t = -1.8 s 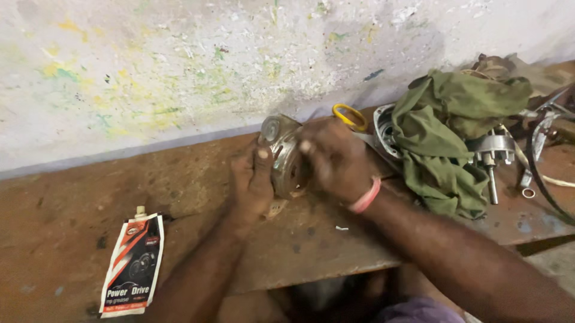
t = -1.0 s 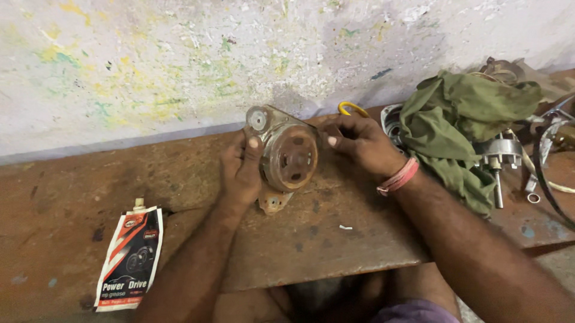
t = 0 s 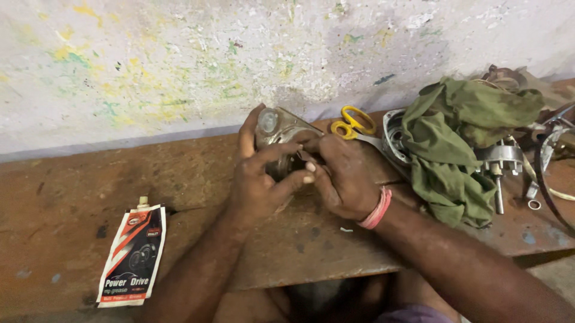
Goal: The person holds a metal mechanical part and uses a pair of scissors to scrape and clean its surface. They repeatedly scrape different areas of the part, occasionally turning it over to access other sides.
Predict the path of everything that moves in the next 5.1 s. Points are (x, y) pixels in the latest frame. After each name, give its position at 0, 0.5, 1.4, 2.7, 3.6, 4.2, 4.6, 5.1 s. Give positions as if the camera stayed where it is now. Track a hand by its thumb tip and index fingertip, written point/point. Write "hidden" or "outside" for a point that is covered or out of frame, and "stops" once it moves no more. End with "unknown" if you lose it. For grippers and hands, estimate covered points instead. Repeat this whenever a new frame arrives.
green-backed brown sandpaper piece: (305, 157) (314, 157) hidden hidden (298, 133) stops
left hand: (310, 177)/(296, 147) (300, 165)/(294, 151) (294, 162)/(259, 109) (305, 165)/(260, 113) (301, 167)/(254, 116) (308, 165)/(260, 114) (308, 165)/(262, 114) (299, 168)/(257, 111)
right hand: (310, 165)/(306, 148) (311, 165)/(322, 152) (333, 135)/(337, 130) (313, 136)/(307, 120) (301, 166)/(289, 156) (314, 138)/(307, 127) (315, 137)/(309, 138) (296, 175)/(294, 173)

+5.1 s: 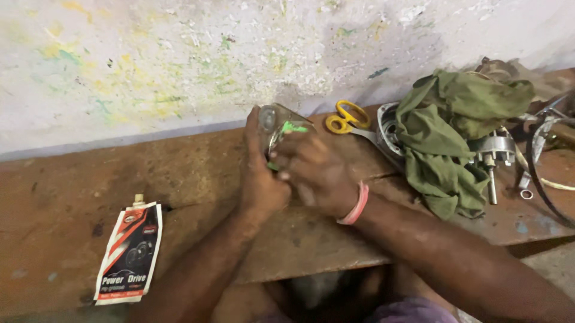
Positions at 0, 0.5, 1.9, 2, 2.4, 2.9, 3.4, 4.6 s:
rusty metal motor cover: (278, 135) (278, 135) (293, 143) (285, 142) (287, 143) (284, 137) (295, 143) (294, 144)
green-backed brown sandpaper piece: (290, 131) (292, 132) hidden hidden hidden (302, 124) hidden hidden
left hand: (295, 164)/(252, 108) (296, 161)/(254, 108) (309, 163)/(261, 113) (305, 163)/(259, 112) (305, 164)/(264, 110) (300, 168)/(262, 109) (309, 163)/(263, 110) (308, 163)/(265, 111)
right hand: (291, 171)/(289, 169) (291, 174)/(283, 164) (315, 130)/(308, 129) (314, 140)/(311, 142) (317, 141)/(313, 143) (302, 162)/(300, 160) (320, 128)/(309, 122) (320, 130)/(311, 126)

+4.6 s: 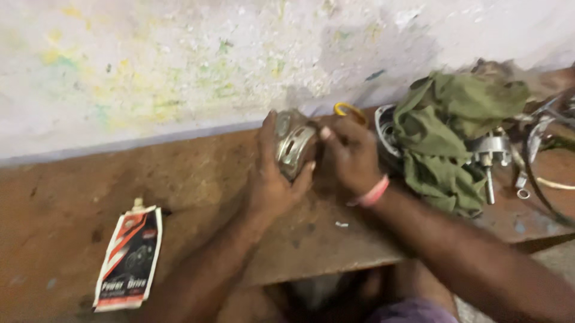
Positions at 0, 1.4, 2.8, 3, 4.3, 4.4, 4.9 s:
rusty metal motor cover: (295, 145) (293, 146) (284, 133) (297, 143) (312, 147) (311, 143) (327, 158)
green-backed brown sandpaper piece: hidden hidden (299, 134) (306, 134) (361, 139) (360, 138) (357, 147)
left hand: (308, 164)/(266, 113) (312, 164)/(267, 112) (303, 162)/(265, 112) (308, 165)/(264, 114) (307, 178)/(282, 131) (307, 178)/(283, 125) (310, 201)/(310, 178)
right hand: (321, 131)/(311, 127) (317, 131)/(311, 125) (290, 169)/(285, 167) (323, 129)/(318, 130) (372, 105)/(357, 111) (364, 108)/(354, 117) (354, 118)/(345, 117)

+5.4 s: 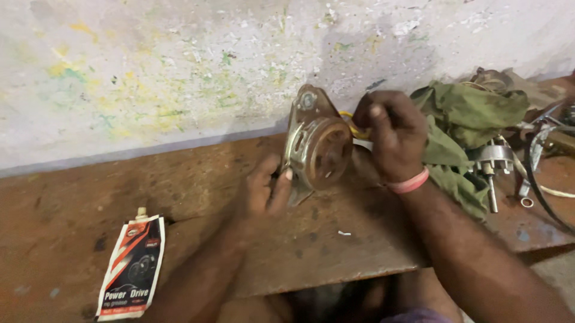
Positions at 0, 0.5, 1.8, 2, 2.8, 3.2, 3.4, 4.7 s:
rusty metal motor cover: (317, 145) (305, 150) (295, 148) (288, 138) (292, 145) (293, 145) (301, 150) (307, 155)
green-backed brown sandpaper piece: (364, 164) (321, 125) (311, 130) (289, 156) (299, 135) (295, 142) hidden hidden
left hand: (289, 173)/(289, 176) (292, 172)/(288, 136) (281, 150)/(293, 157) (275, 149)/(290, 144) (279, 152)/(293, 158) (281, 153)/(293, 152) (289, 156)/(299, 153) (296, 163)/(296, 162)
right hand: (370, 103)/(363, 105) (327, 132)/(324, 121) (317, 137)/(310, 126) (309, 164)/(295, 152) (320, 144)/(312, 142) (313, 158)/(308, 149) (320, 136)/(312, 129) (321, 153)/(308, 146)

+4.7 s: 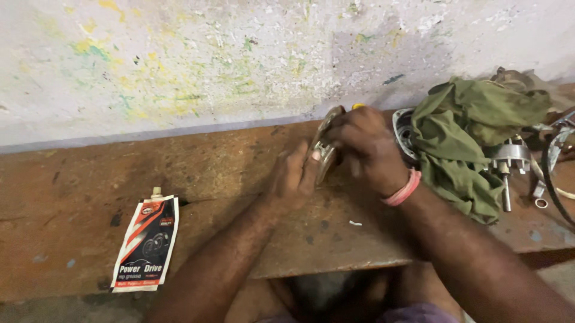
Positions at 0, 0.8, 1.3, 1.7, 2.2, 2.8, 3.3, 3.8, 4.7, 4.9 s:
rusty metal motor cover: (326, 145) (325, 146) (306, 146) (309, 140) stops
yellow-handled scissors: (358, 107) (358, 107) (358, 107) (358, 107) (358, 107) (382, 128) (374, 132) (412, 81) (425, 75) (437, 60)
left hand: (315, 153)/(314, 152) (313, 154)/(311, 155) (285, 140)/(296, 134) (298, 149)/(297, 130) (303, 148)/(302, 137) (305, 150)/(303, 138) (317, 164)/(307, 132) (321, 169)/(303, 128) (323, 167)/(300, 117) (320, 164)/(297, 115)
right hand: (342, 143)/(330, 135) (341, 145)/(337, 141) (367, 127)/(370, 116) (378, 174)/(391, 163) (369, 179)/(380, 159) (381, 189)/(395, 176) (390, 186)/(388, 160) (430, 150)/(425, 119) (340, 124)/(333, 118) (342, 126)/(335, 121)

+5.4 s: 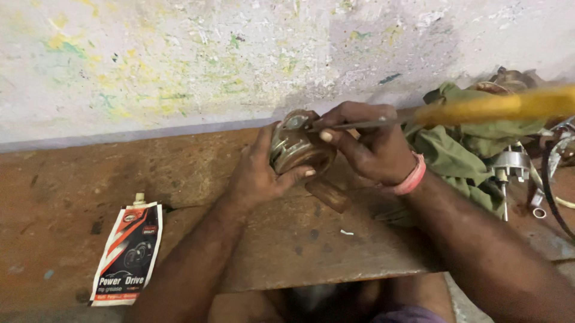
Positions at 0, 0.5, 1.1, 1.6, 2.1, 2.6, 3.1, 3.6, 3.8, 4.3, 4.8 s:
yellow-handled scissors: (422, 117) (439, 120) (437, 118) (423, 133) (431, 152) (413, 121) (438, 109) (424, 98) (439, 111) (413, 108) (438, 109)

